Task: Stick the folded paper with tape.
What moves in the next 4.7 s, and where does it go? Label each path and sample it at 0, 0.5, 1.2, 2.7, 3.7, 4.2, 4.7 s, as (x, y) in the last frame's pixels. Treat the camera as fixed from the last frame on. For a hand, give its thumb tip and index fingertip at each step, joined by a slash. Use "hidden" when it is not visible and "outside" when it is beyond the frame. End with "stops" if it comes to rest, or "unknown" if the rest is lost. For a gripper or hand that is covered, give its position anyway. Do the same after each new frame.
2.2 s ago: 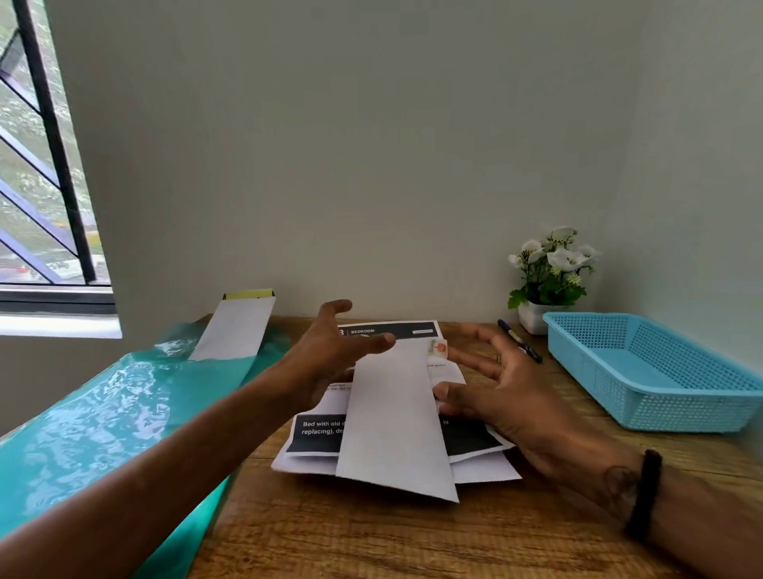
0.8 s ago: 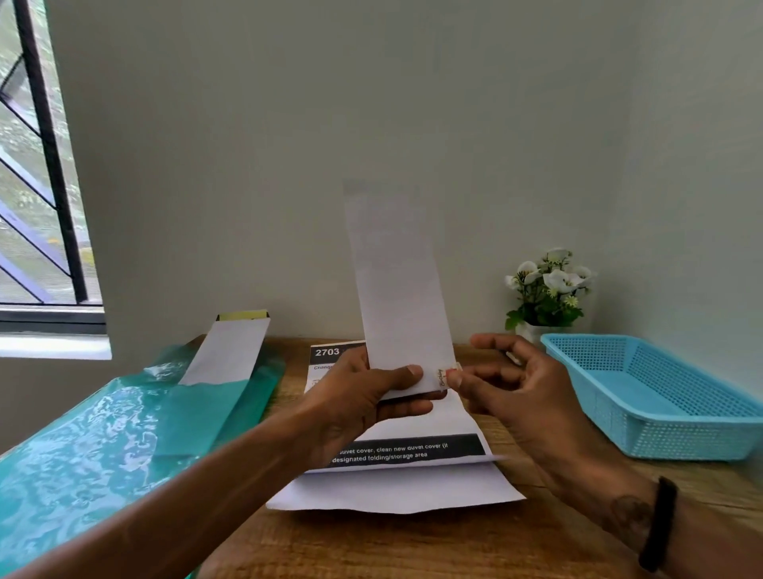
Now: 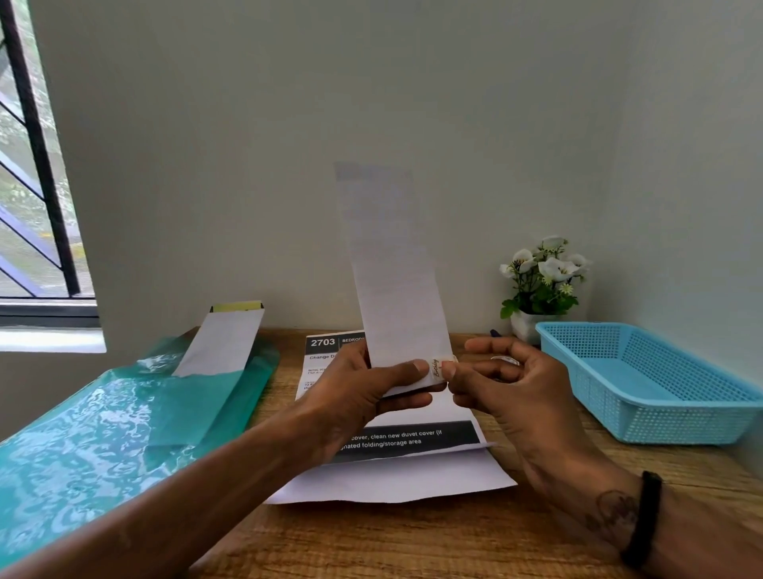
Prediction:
plain white envelope: (391, 282) (386, 288) (388, 274) (432, 321) (390, 340) (423, 290) (676, 341)
small red and white stamp: (439, 369) (434, 376) (431, 378) (430, 400) (372, 275) (343, 212) hidden
left hand: (429, 365)/(424, 347) (435, 378)/(421, 349) (429, 378)/(414, 350) (412, 398)/(411, 360) (301, 283)/(292, 293) (420, 294)/(416, 295) (759, 390)/(675, 334)
right hand: (447, 369)/(467, 347) (442, 372)/(462, 348) (437, 374)/(456, 355) (472, 340)/(477, 313) (474, 356)/(478, 314) (530, 322)/(534, 304) outside

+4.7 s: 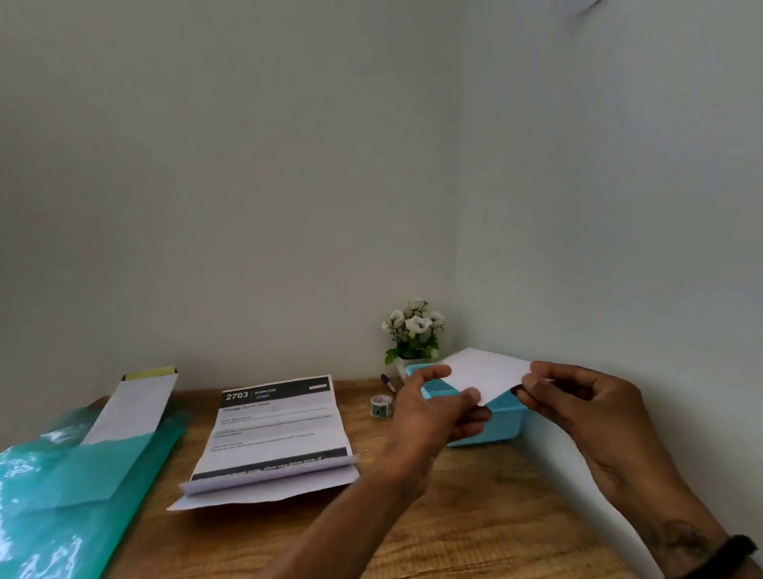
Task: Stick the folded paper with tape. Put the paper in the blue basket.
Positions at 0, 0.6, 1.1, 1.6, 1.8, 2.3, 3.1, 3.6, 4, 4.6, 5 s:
plain white envelope: (483, 372) (477, 403) (467, 393) (479, 401) (479, 399) (492, 413) (462, 410) stops
left hand: (478, 398)/(450, 370) (459, 432)/(450, 416) (450, 416)/(441, 390) (449, 416)/(451, 406) (456, 426)/(453, 409) (456, 431)/(453, 415) (202, 406)/(198, 416) (224, 406)/(215, 390) (206, 382)/(211, 382) (216, 385)/(209, 368) (223, 386)/(224, 380)
right hand: (527, 383)/(534, 366) (532, 417)/(524, 400) (518, 403)/(510, 390) (519, 405)/(510, 394) (522, 405)/(511, 395) (524, 429)/(518, 404) (294, 397)/(317, 387) (313, 424)/(332, 381) (331, 389)/(337, 379) (339, 377)/(342, 372) (345, 376)/(347, 369)

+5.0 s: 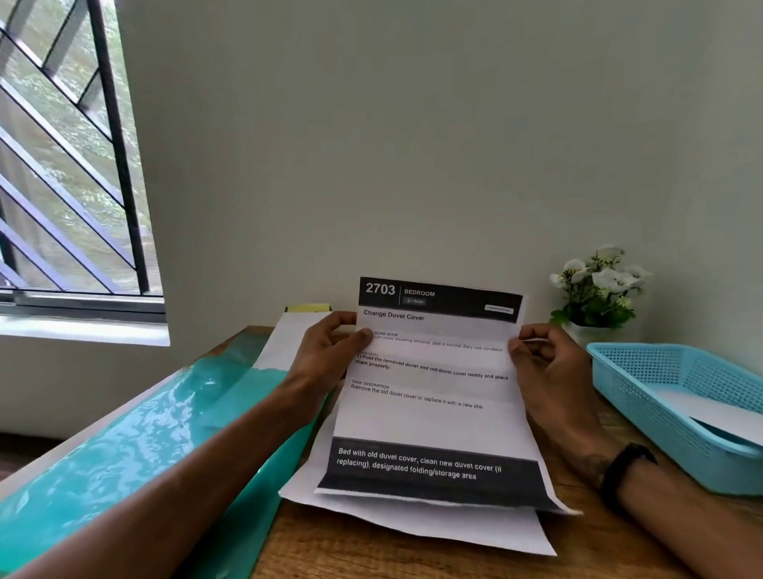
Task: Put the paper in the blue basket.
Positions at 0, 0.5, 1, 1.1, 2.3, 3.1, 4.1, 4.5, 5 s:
printed sheet headed 2703: (435, 388) (435, 404) (416, 405) (415, 406) (428, 349) (429, 350) (399, 354) (410, 346) (406, 384)
left hand: (369, 332)/(368, 324) (356, 345)/(374, 337) (349, 334)/(365, 326) (348, 323)/(361, 322) (356, 320)/(370, 338) (365, 346)/(363, 340) (399, 352)/(388, 339) (381, 322)/(369, 317) (418, 350)/(429, 345)
right hand: (517, 338)/(521, 330) (513, 352)/(509, 343) (473, 366)/(470, 352) (476, 368)/(477, 350) (499, 356)/(498, 348) (483, 369)/(499, 329) (485, 337)/(457, 335) (460, 357)/(461, 348) (452, 356)/(445, 356)

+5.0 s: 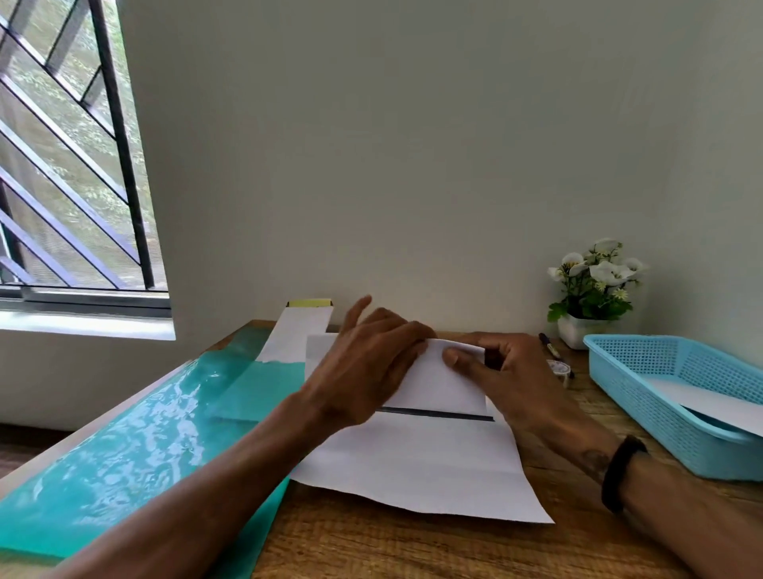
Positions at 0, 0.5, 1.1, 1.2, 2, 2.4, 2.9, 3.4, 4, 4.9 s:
printed sheet headed 2703: (405, 374) (448, 329) (425, 374) (422, 380) (421, 382) (419, 381) (416, 382) (418, 383) (473, 311) (463, 337)
white envelope with yellow flap: (284, 353) (284, 353) (284, 353) (280, 351) (284, 340) (265, 311) (265, 297) (271, 241) (282, 352) (294, 333)
left hand: (416, 341)/(427, 336) (361, 300)/(365, 319) (311, 314)/(301, 317) (300, 322)/(280, 327) (281, 326)/(279, 324) (257, 288)/(253, 288) (254, 275)/(254, 275) (242, 229)/(240, 228) (338, 311)/(322, 325) (331, 285)/(313, 314)
right hand: (450, 346)/(443, 346) (504, 316)/(500, 319) (450, 382)/(461, 372) (448, 385)/(456, 378) (447, 386)/(454, 380) (447, 387)/(455, 380) (445, 383)/(455, 369) (448, 383)/(456, 371) (497, 324)/(504, 325) (488, 345)/(495, 340)

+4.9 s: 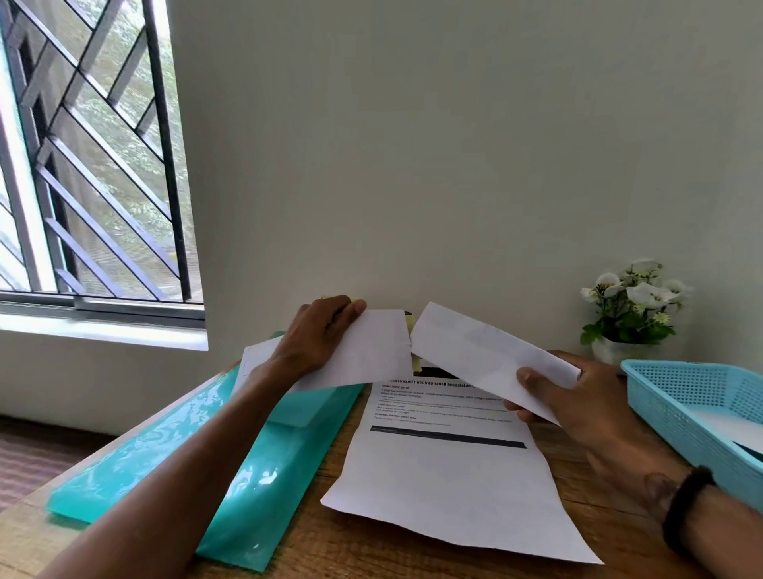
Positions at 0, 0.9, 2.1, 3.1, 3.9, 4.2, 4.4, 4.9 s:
printed sheet headed 2703: (492, 358) (484, 355) (494, 345) (492, 352) (473, 374) (467, 378) (465, 379) (481, 377)
white envelope with yellow flap: (331, 355) (316, 348) (324, 355) (333, 341) (296, 366) (289, 366) (287, 365) (314, 363)
left hand: (360, 302)/(342, 330) (347, 297)/(338, 319) (369, 309)/(356, 331) (362, 289)/(360, 308) (386, 316)/(380, 323) (384, 311)/(372, 320) (382, 307)/(370, 318) (402, 308)/(392, 323)
right hand: (520, 368)/(527, 363) (514, 368)/(513, 359) (531, 354)/(527, 334) (519, 365)/(522, 342) (509, 378)/(509, 363) (502, 385)/(496, 366) (498, 383)/(492, 367) (515, 372)/(512, 354)

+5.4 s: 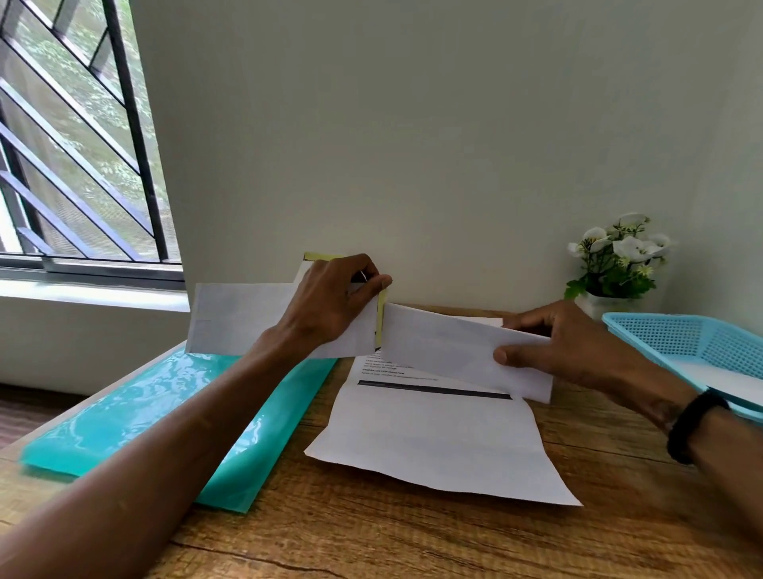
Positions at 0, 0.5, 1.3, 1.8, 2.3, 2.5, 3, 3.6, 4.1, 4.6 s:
printed sheet headed 2703: (465, 350) (478, 360) (491, 317) (516, 347) (506, 381) (507, 356) (516, 341) (504, 358) (514, 373) (521, 373)
white envelope with yellow flap: (287, 319) (322, 334) (332, 379) (332, 379) (346, 381) (344, 351) (345, 331) (338, 333) (332, 349) (316, 350)
left hand: (387, 275)/(375, 282) (416, 286)/(410, 296) (426, 298)/(431, 312) (396, 368)/(404, 327) (387, 392)/(394, 359) (407, 313)/(399, 323) (394, 269)/(392, 290) (390, 268)/(389, 284) (420, 294)/(426, 306) (411, 280)/(408, 292)
right hand: (495, 355)/(492, 339) (470, 358)/(470, 314) (470, 361)/(476, 272) (470, 354)/(473, 326) (462, 371)/(462, 346) (474, 338)/(478, 313) (489, 317)/(500, 290) (480, 326)/(483, 287) (482, 328)/(483, 316) (480, 330)/(475, 316)

